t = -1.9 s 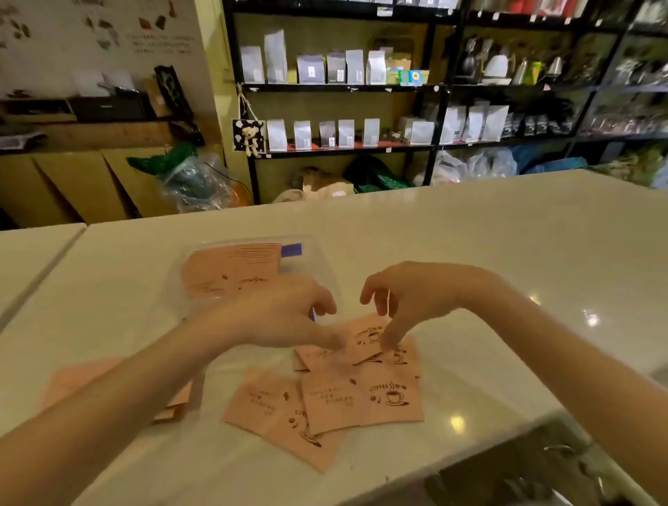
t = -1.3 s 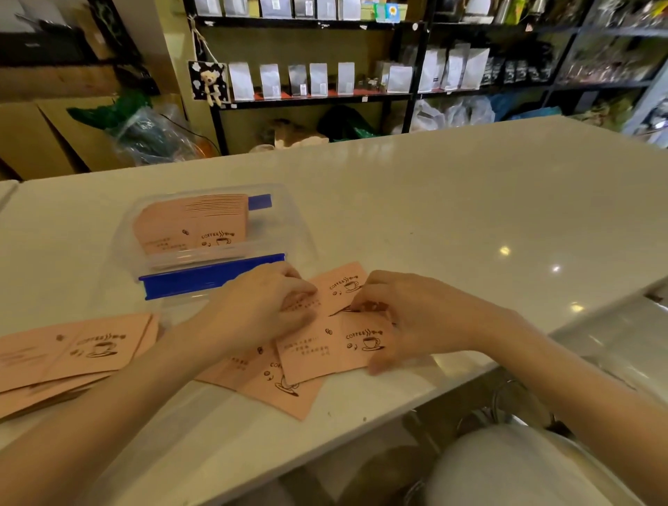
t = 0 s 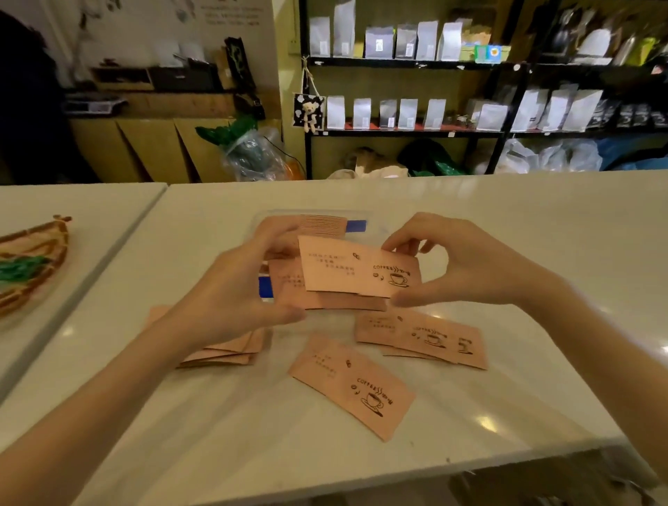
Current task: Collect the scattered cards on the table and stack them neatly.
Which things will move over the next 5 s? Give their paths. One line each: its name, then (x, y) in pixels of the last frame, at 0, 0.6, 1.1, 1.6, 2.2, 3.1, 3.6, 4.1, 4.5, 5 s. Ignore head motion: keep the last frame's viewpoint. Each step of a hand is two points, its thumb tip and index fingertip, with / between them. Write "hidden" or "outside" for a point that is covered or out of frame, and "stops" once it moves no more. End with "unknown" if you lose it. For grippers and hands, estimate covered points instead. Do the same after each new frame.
brown printed coffee sleeve card: (359, 268) (211, 300) (219, 326) (184, 327) (184, 327) hidden hidden hidden hidden hidden
brown printed coffee sleeve card: (318, 295) (185, 336) hidden hidden hidden hidden hidden hidden hidden hidden
brown printed coffee sleeve card: (352, 384) (352, 384) (352, 384) (352, 384) (351, 385) (234, 310) (181, 338) hidden hidden hidden
brown printed coffee sleeve card: (421, 334) (421, 334) (421, 334) (421, 334) (405, 332) (308, 245) (231, 301) (227, 321) (180, 322) (180, 322)
brown printed coffee sleeve card: (407, 353) (407, 353) (407, 353) (407, 353) (407, 353) (407, 353) (407, 353) (407, 353) (407, 353) (435, 335)
left hand: (311, 315)/(319, 219) (162, 354)/(152, 247) (176, 375)/(187, 288) (333, 335)/(351, 285) (351, 410)/(371, 323) (234, 341)/(237, 279) (192, 361)/(191, 284) (197, 358)/(201, 288) (324, 297)/(326, 279) (439, 355)/(427, 290)
right hand: (384, 299)/(374, 251) (211, 327)/(214, 277) (215, 346)/(217, 301) (334, 298)/(324, 262) (413, 360)/(412, 303) (300, 277)/(303, 216) (209, 329)/(222, 273) (210, 343)/(223, 281) (323, 290)/(315, 260) (451, 363)/(442, 299)

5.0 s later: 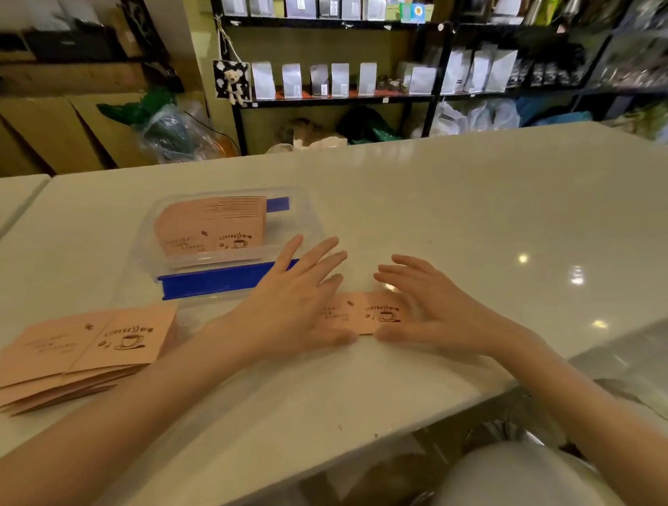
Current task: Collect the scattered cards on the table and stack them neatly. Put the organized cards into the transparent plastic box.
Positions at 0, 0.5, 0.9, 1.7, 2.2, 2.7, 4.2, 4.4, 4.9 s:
brown printed coffee sleeve card: (360, 312) (364, 314) (300, 255) (20, 351) (32, 362) hidden hidden hidden hidden
stack of brown coffee sleeve cards: (86, 363) (86, 363) (86, 363) (86, 363) (88, 366) (108, 358) (237, 321) stops
left hand: (365, 332)/(352, 265) (368, 338)/(347, 293) (298, 287)/(285, 225) (8, 386)/(42, 310) (23, 371)/(52, 289) (53, 386)/(91, 334) (213, 360)/(205, 295) (212, 358)/(197, 292) (217, 347)/(198, 298)
right hand: (375, 339)/(369, 271) (380, 338)/(374, 284) (329, 287)/(323, 223) (74, 369)/(85, 298) (72, 339)/(80, 292) (94, 370)/(125, 340) (265, 347)/(257, 287) (264, 343)/(251, 282) (245, 333)/(251, 278)

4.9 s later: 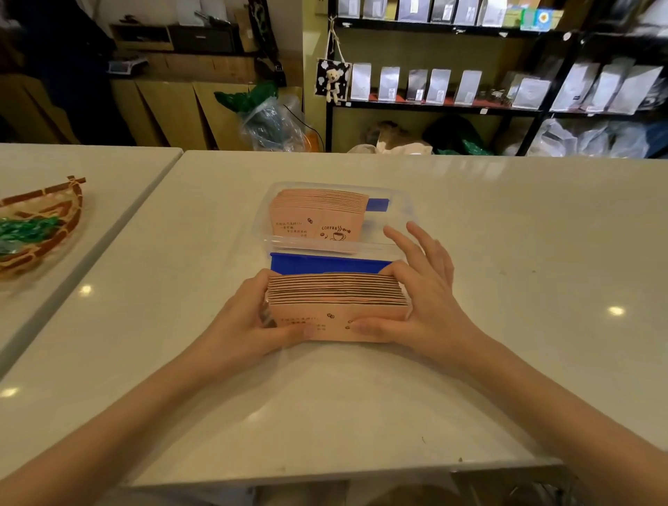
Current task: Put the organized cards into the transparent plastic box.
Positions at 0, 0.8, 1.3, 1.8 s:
stack of brown coffee sleeve cards: (337, 307) (334, 288) (322, 193) (315, 227)
left hand: (317, 328)/(310, 280) (309, 317)/(316, 270) (293, 206)/(295, 169) (290, 236)/(295, 212)
right hand: (347, 322)/(357, 272) (357, 309)/(352, 270) (344, 208)/(347, 176) (332, 234)/(331, 214)

